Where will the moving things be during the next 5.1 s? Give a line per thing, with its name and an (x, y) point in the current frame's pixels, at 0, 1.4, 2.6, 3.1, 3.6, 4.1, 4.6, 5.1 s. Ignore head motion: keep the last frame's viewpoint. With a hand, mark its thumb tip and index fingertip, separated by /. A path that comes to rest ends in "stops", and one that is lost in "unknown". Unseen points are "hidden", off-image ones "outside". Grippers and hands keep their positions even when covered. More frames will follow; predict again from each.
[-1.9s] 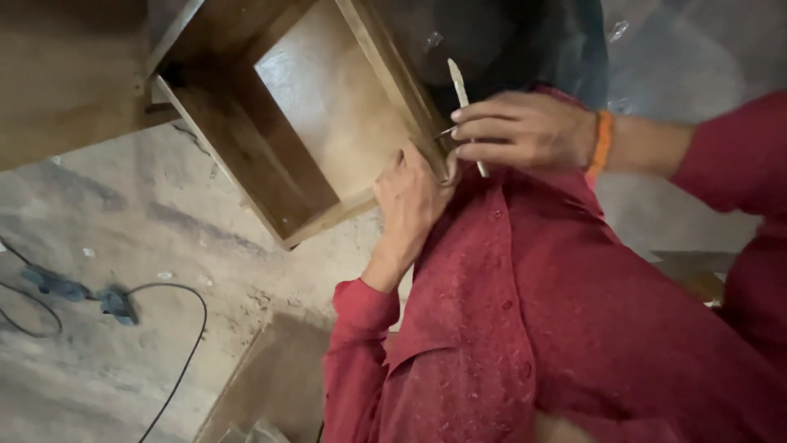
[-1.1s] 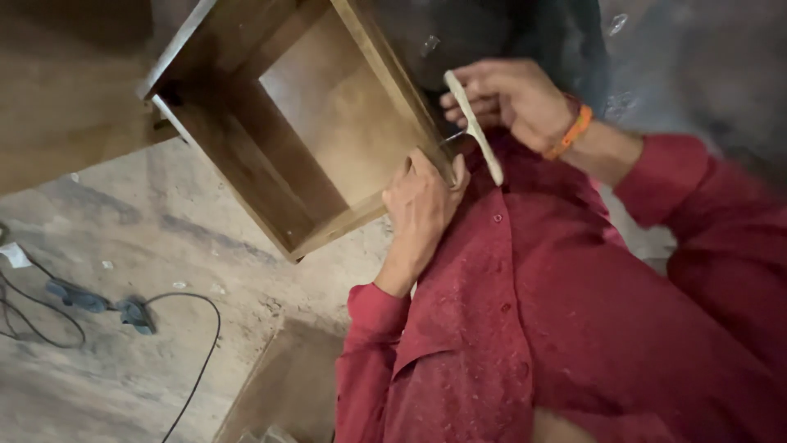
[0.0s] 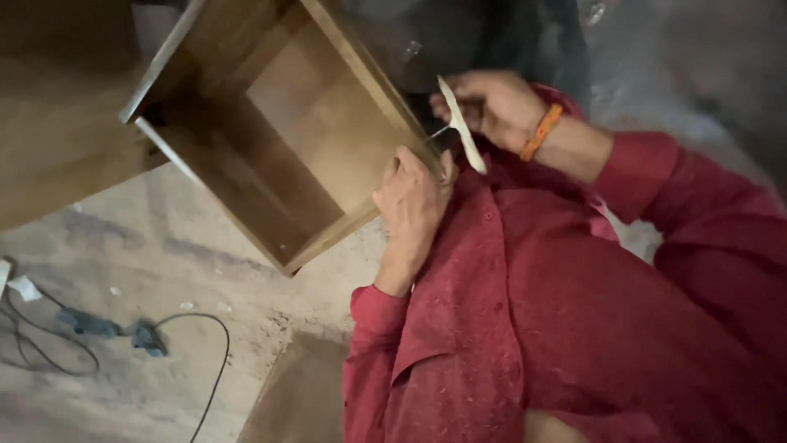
wooden drawer with brass knob: (285, 129) (291, 126) (293, 129) (299, 104) (305, 100) (312, 103) stops
white T-handle wrench: (460, 124) (467, 120) (468, 130) (468, 128) (487, 134) (488, 127) (482, 130) (477, 129)
left hand: (447, 151)/(411, 159) (450, 153)/(414, 156) (455, 163)/(421, 168) (453, 159)/(421, 169) (459, 157)/(428, 164) stops
right hand: (456, 93)/(442, 90) (487, 131)/(472, 129) (461, 127)/(462, 116) (493, 95)/(495, 144) (469, 130)/(473, 126) (486, 133)/(480, 112) (489, 118)/(479, 102) (489, 118)/(472, 107)

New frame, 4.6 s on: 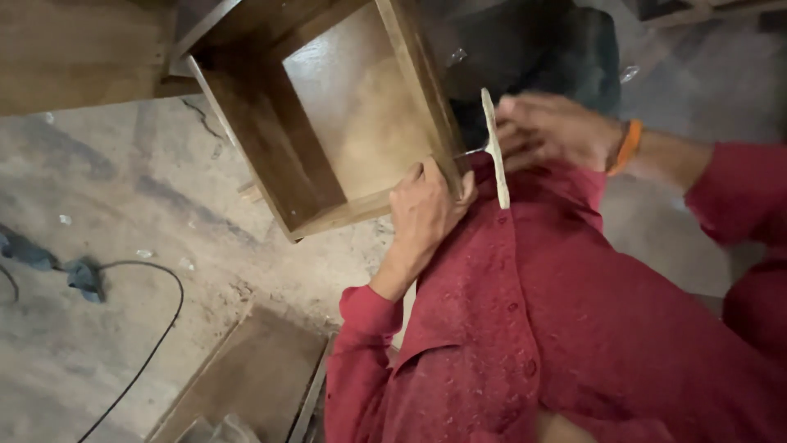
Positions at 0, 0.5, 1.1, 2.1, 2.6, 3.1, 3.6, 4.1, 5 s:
wooden drawer with brass knob: (326, 111) (325, 112) (324, 112) (325, 95) (314, 104) (319, 109) (321, 102) (330, 97) (322, 112)
white T-handle wrench: (493, 148) (491, 146) (487, 146) (497, 145) (485, 142) (489, 132) (493, 137) stops
right hand: (500, 137)/(491, 121) (501, 136)/(488, 124) (494, 142)/(487, 126) (495, 150)/(486, 129) (493, 149)/(489, 145) (486, 150)/(476, 127) (491, 133)/(483, 108) (498, 141)/(488, 109) (499, 156)/(485, 154)

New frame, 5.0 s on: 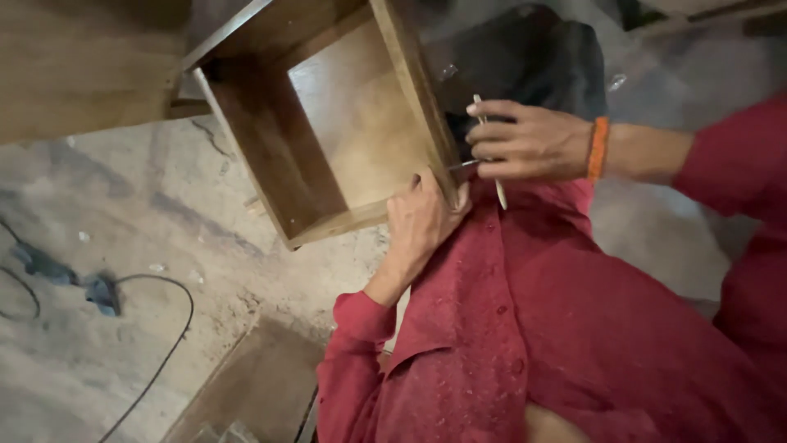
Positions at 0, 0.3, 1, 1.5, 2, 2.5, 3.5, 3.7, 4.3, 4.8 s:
wooden drawer with brass knob: (326, 121) (315, 128) (317, 132) (315, 140) (328, 124) (320, 121) (442, 184) (471, 185) (401, 90) (492, 23)
white T-handle wrench: (489, 154) (481, 155) (481, 162) (474, 178) (511, 126) (628, 135) (672, 176) (684, 187) stops
left hand: (467, 186)/(431, 185) (459, 186)/(424, 190) (448, 195)/(414, 195) (447, 199)/(412, 194) (446, 189)/(412, 187) (421, 170)/(392, 167) (401, 290)/(376, 258) (382, 302)/(353, 269) unknown
right hand: (497, 170)/(483, 167) (487, 148)/(470, 141) (474, 158)/(462, 128) (473, 179)/(455, 174) (506, 157)/(497, 146) (611, 168)/(615, 155) (601, 63)/(551, 76) (551, 56)/(508, 62) outside (721, 84)/(666, 51)

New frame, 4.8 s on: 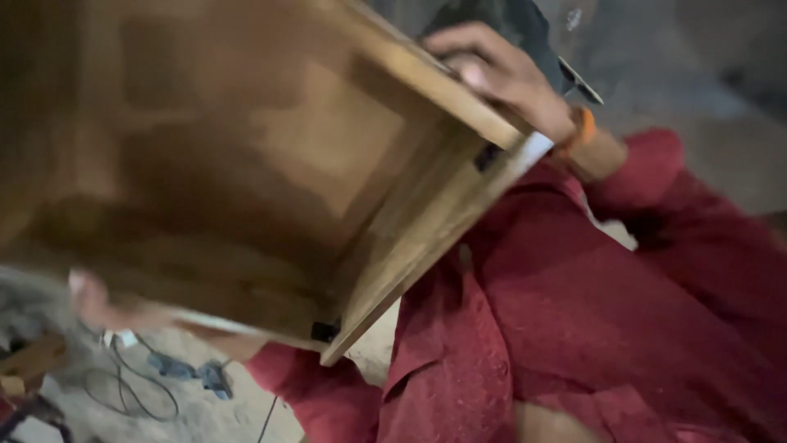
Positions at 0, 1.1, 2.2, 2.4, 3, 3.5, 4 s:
wooden drawer with brass knob: (258, 160) (390, 45) (409, 12) (406, 31) (416, 5) hidden hidden
right hand: (480, 64)/(437, 53) (518, 82)/(501, 58) (554, 22)/outside (559, 93)/(530, 47) (525, 47)/outside outside (658, 89)/(658, 86)

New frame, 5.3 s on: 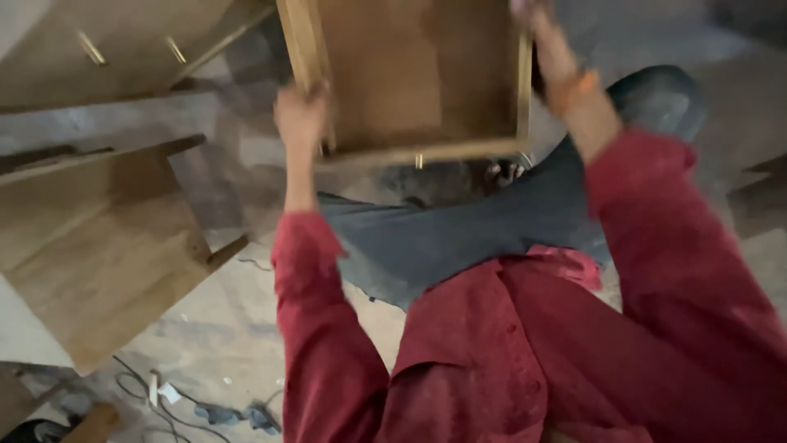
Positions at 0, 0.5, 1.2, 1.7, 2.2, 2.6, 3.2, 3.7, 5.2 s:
wooden drawer with brass knob: (412, 68) (310, 165) (321, 198) (295, 234) (300, 238) (292, 264) (291, 271) (293, 263) (291, 260)
white T-handle wrench: (584, 127) (584, 127) (584, 127) (541, 90) (541, 83) (452, 137) (364, 194) (370, 220) (364, 210)
left hand: (321, 80)/(310, 83) (210, 200)/(194, 214) (254, 221)/(233, 213) (370, 224)/(338, 200) (344, 214)/(310, 189) (346, 211)/(314, 185) (356, 215)/(329, 190) (360, 209)/(337, 194) (361, 206)/(337, 193)

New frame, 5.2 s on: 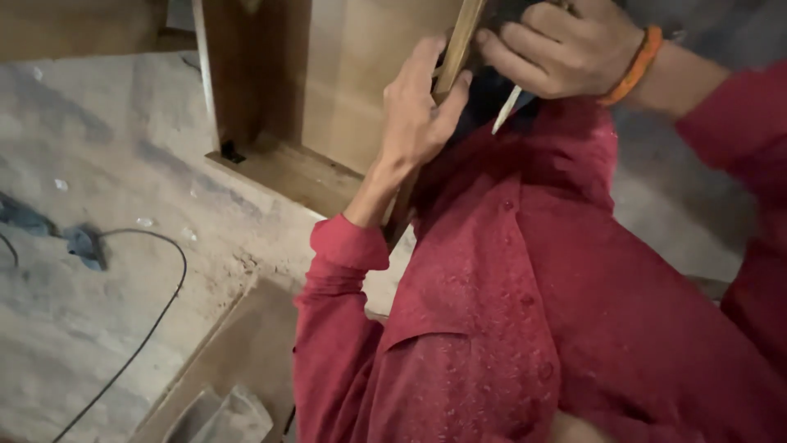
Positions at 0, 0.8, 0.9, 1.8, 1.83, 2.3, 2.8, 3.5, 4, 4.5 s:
white T-handle wrench: (531, 66) (518, 58) (522, 64) (533, 56) (534, 59) (528, 60) (528, 64) (533, 55) (546, 43) (541, 54)
left hand: (463, 75)/(448, 37) (460, 72)/(441, 35) (462, 71)/(444, 33) (468, 73)/(452, 34) (468, 73)/(451, 36) (467, 72)/(450, 34) (472, 66)/(453, 26) (477, 60)/(457, 27) stops
right hand: (511, 40)/(491, 27) (543, 53)/(538, 24) (527, 53)/(499, 43) (586, 48)/(578, 26) (581, 52)/(578, 22) (555, 56)/(560, 23) (551, 47)/(546, 56) (557, 43)/(566, 21) (566, 23)/(563, 40) (553, 32)/(569, 16)

